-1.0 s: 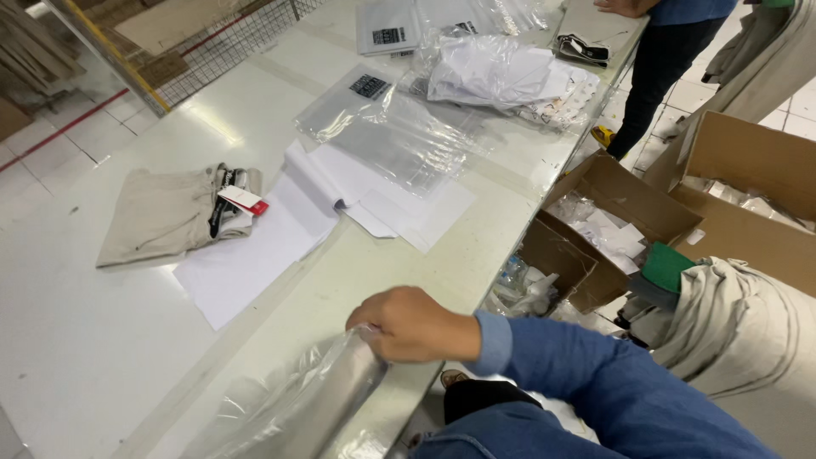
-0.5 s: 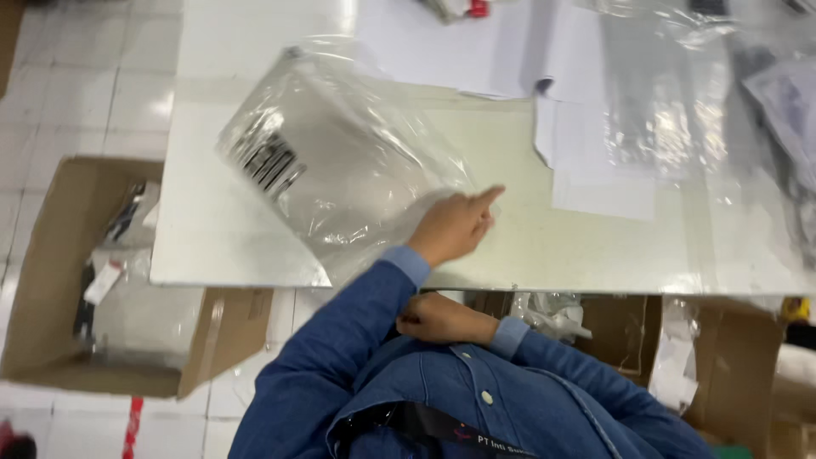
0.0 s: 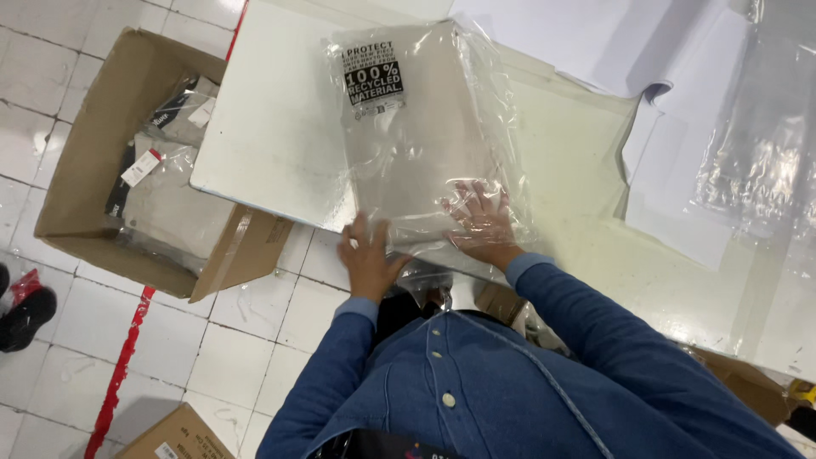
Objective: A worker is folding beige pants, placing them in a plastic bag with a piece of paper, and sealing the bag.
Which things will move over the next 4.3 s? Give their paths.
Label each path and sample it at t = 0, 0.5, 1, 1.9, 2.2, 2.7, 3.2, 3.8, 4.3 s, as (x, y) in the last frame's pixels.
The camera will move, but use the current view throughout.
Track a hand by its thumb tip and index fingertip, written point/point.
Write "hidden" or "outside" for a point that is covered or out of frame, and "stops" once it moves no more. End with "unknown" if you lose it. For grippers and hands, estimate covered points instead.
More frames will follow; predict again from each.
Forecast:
clear plastic bag with folded beige pants: (427, 140) (422, 162) (414, 168) (409, 160) (413, 174) (415, 161) (411, 164) (98, 132) (152, 106)
left hand: (411, 266)/(386, 229) (376, 285)/(369, 275) (356, 283)/(358, 281) (326, 283)/(320, 271) (360, 292)/(365, 275) (335, 246)/(332, 259) (377, 235)/(382, 235) (63, 299)/(53, 300) (256, 162)/(250, 151)
right hand: (443, 243)/(443, 209) (538, 251)/(537, 241) (531, 249)/(531, 241) (606, 395)/(617, 406) (510, 271)/(503, 262) (509, 211)/(523, 213) (434, 262)/(423, 226) (62, 72)/(72, 57) (397, 128)/(402, 123)

